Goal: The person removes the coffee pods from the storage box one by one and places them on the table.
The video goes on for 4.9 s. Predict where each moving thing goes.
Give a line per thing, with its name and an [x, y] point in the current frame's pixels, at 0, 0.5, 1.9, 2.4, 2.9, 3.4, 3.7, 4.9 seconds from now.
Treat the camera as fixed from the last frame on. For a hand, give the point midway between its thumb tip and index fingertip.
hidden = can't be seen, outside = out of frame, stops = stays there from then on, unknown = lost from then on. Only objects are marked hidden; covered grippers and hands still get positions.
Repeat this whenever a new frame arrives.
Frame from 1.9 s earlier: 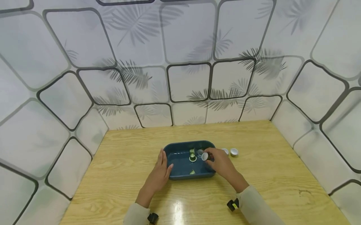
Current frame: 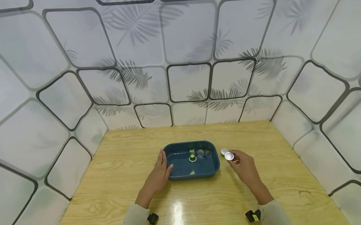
green coffee pod with silver lid: [229, 156] [238, 156] [246, 153] stops
right hand: [228, 156] [236, 156] [244, 153] [243, 155] [243, 154] [242, 153] [244, 153] [239, 156]

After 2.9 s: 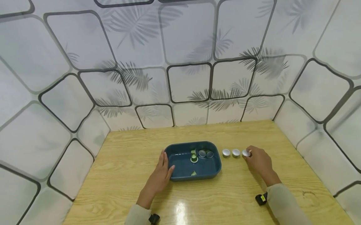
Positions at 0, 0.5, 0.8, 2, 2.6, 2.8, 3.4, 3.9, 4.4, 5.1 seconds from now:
right hand: [244, 155] [244, 153] [246, 153] [241, 156] [229, 154] [223, 154] [210, 157] [201, 163] [198, 170] [195, 174]

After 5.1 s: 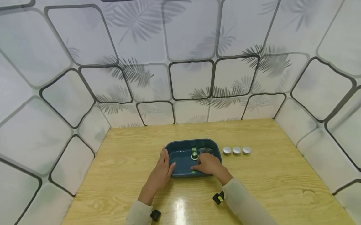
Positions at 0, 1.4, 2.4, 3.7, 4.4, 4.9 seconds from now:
green coffee pod with silver lid: [194, 171] [196, 166] [196, 162] [200, 157] [206, 152] [210, 152]
right hand: [196, 171] [193, 169] [195, 164] [199, 158] [205, 154] [208, 153]

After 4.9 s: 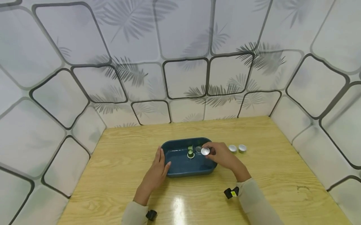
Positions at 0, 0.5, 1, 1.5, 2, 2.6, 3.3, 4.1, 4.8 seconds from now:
green coffee pod with silver lid: [205, 151] [212, 146] [221, 142] [229, 140] [238, 139] [248, 139] [253, 143] [253, 146] [253, 147]
right hand: [204, 152] [210, 147] [218, 143] [227, 141] [235, 139] [245, 139] [250, 144] [251, 147] [251, 148]

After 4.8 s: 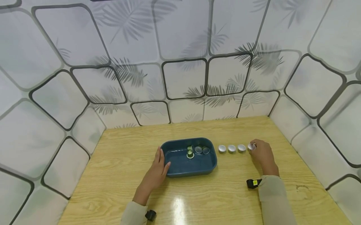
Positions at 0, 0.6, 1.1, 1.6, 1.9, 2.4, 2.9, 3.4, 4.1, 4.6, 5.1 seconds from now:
right hand: [250, 147] [252, 146] [253, 145] [244, 139] [234, 138] [225, 139] [222, 140] [214, 141] [193, 150] [187, 153] [187, 155]

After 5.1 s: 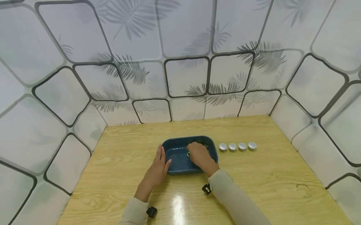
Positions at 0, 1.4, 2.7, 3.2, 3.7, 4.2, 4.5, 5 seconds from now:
green coffee pod with silver lid: [189, 154] [189, 158] [192, 159] [192, 159] [192, 156] [194, 155] [198, 154] [203, 154]
right hand: [188, 153] [190, 157] [189, 160] [189, 158] [191, 156] [193, 155] [196, 155] [202, 154]

